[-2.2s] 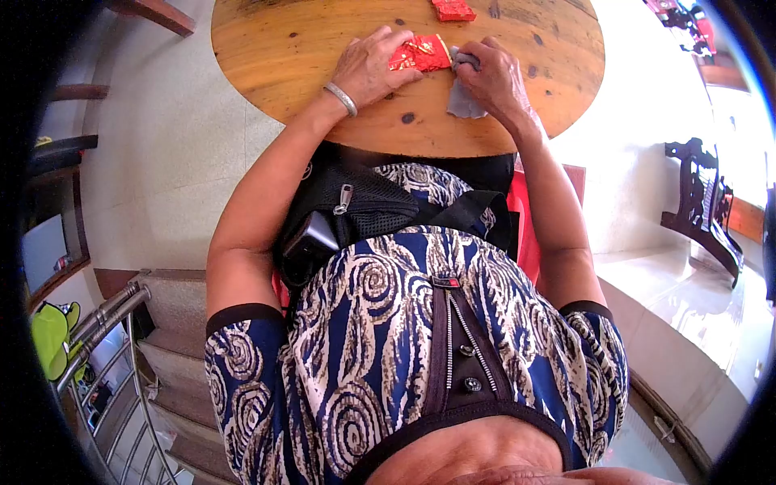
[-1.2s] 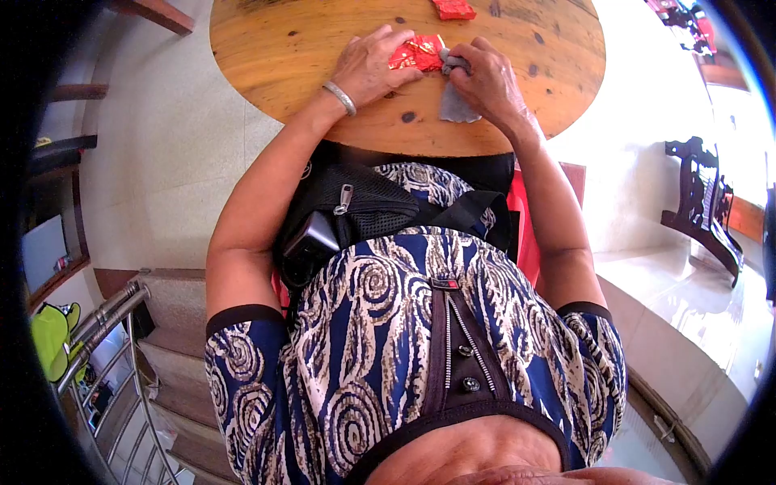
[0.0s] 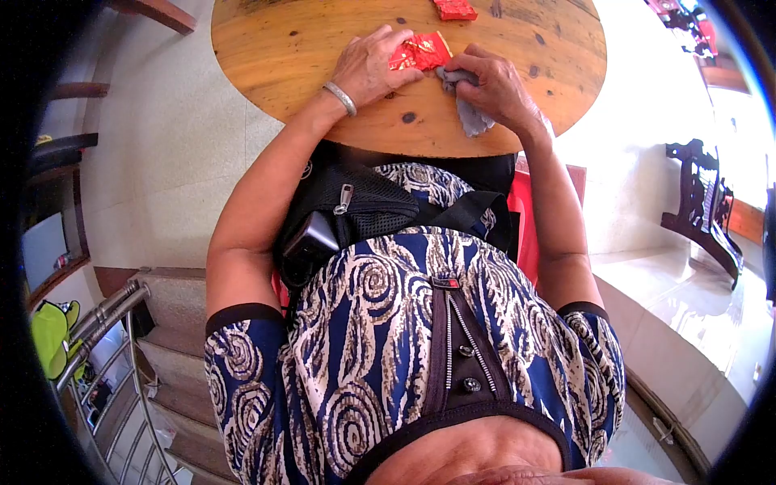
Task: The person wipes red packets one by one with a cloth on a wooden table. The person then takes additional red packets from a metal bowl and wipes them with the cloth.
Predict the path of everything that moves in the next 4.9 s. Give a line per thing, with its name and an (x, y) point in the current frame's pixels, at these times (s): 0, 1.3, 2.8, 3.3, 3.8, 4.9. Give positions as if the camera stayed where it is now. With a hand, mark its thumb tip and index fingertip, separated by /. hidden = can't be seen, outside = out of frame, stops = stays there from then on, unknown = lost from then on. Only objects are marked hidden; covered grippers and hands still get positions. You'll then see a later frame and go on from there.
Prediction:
grey cloth: (468, 103) (474, 94) (474, 94) (474, 94) (474, 94) (435, 53)
red packet with gold print: (420, 52) (438, 32) hidden hidden hidden hidden
red packet with gold print: (455, 7) (455, 7) (449, 5) (432, 31) (397, 35) (410, 51)
left hand: (420, 74)/(410, 32) (421, 78)/(397, 11) (407, 62)/(404, 45) (391, 31)/(382, 15) (384, 26)/(381, 25) (401, 42)/(400, 44)
right hand: (462, 85)/(449, 69) (495, 24)/(487, 20) (442, 9)/outside (437, 27)/(442, 1) (432, 18)/outside (444, 44)/(439, 30)

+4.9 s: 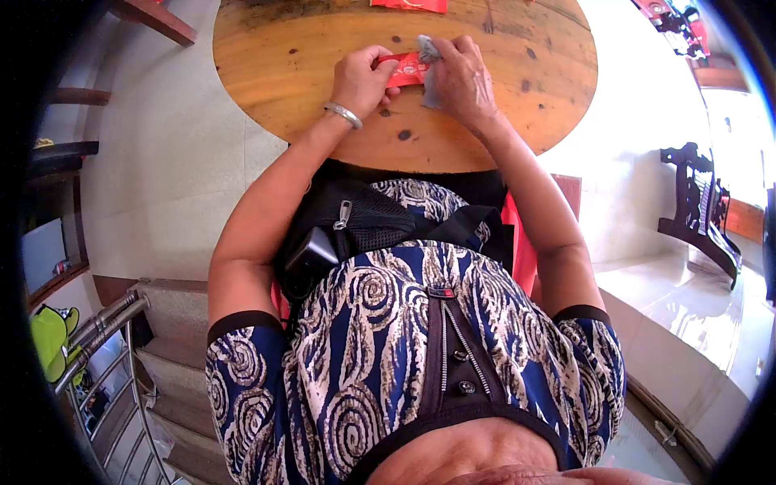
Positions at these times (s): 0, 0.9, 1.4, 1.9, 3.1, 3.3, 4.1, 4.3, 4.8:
grey cloth: (429, 70) (437, 86) (428, 90) (432, 95) (460, 94) (419, 95) (440, 107) (442, 111) (431, 91)
red packet with gold print: (405, 69) (402, 77) (396, 78) (398, 78) (401, 73) (388, 74) stops
right hand: (438, 62)/(432, 48) (440, 76)/(435, 59) (435, 72)/(426, 54) (435, 74)/(426, 63) (459, 77)/(442, 60) (419, 81)/(407, 64) (437, 92)/(428, 77) (438, 95)/(428, 82) (435, 81)/(425, 60)

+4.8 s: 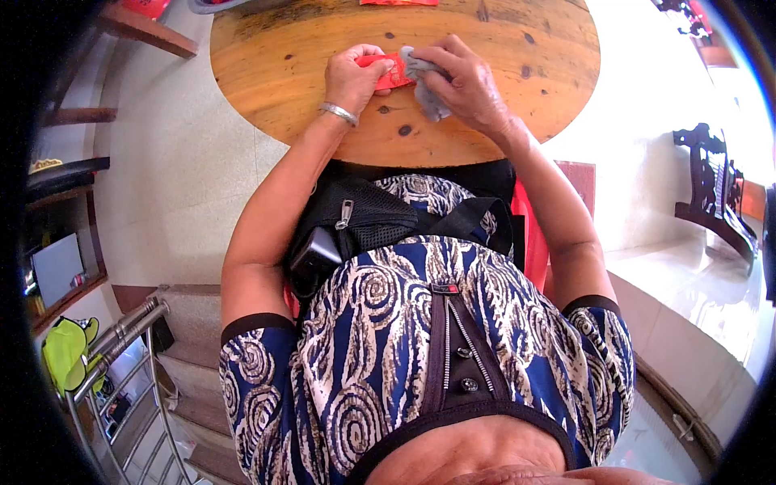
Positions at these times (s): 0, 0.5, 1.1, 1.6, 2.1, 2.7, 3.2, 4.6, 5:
grey cloth: (426, 85) (417, 80) (432, 111) (456, 75) (493, 74) (456, 79) (471, 73) (435, 61) (421, 73)
red packet with gold print: (389, 72) (391, 72) (390, 70) (379, 52) (404, 83) (412, 35) (399, 42) (404, 64) (393, 69)
left hand: (390, 62)/(384, 59) (393, 62)/(386, 58) (387, 60)/(381, 56) (370, 44)/(364, 43) (410, 72)/(410, 57) (402, 56)/(403, 46) (388, 52)/(384, 46) (400, 64)/(393, 55) (397, 64)/(394, 58)
right hand: (428, 74)/(417, 55) (421, 58)/(416, 45) (428, 91)/(420, 77) (450, 70)/(448, 48) (423, 98)/(417, 71) (447, 55)/(452, 38) (470, 64)/(467, 45) (441, 48)/(434, 31) (424, 62)/(417, 47)

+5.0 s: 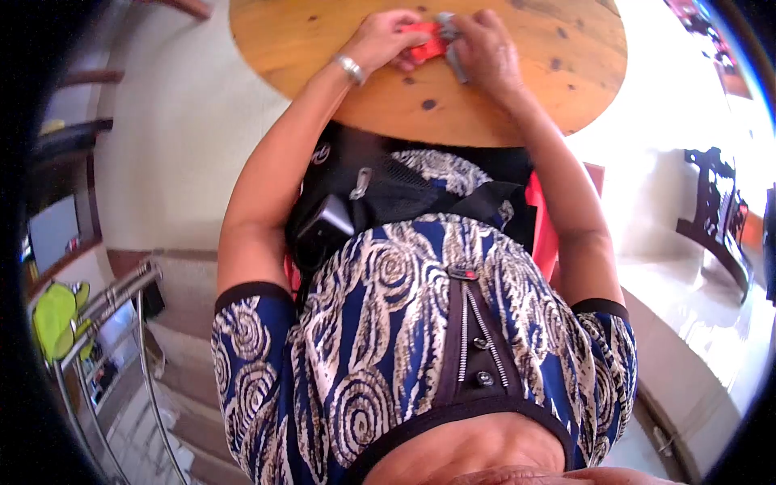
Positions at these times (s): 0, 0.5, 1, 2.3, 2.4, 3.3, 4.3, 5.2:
grey cloth: (452, 48) (460, 44) (455, 49) (491, 40) (492, 40) (518, 29) (479, 39) (434, 39)
red packet with gold print: (423, 41) (431, 37) (423, 41) (441, 20) (432, 4) (448, 31) (444, 32) (417, 33)
left hand: (428, 36)/(425, 30) (419, 29)/(420, 24) (425, 33)/(425, 27) (423, 24)/(417, 13) (415, 15)/(406, 1) (435, 50)/(426, 9) stops
right hand: (457, 38)/(451, 22) (470, 20)/(461, 2) (464, 34)/(458, 16) (502, 30)/(499, 13) (504, 32)/(501, 14) (528, 24)/(530, 7) (484, 32)/(477, 16) (440, 44)/(422, 29)

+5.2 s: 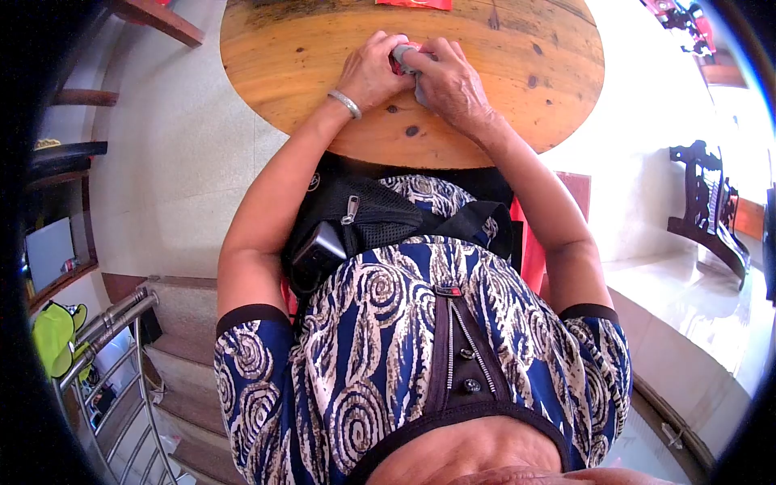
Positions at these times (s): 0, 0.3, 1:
grey cloth: (413, 68) (431, 76) (422, 69)
right hand: (419, 72)/(402, 59) (434, 70)/(422, 53) (427, 65)/(411, 46)

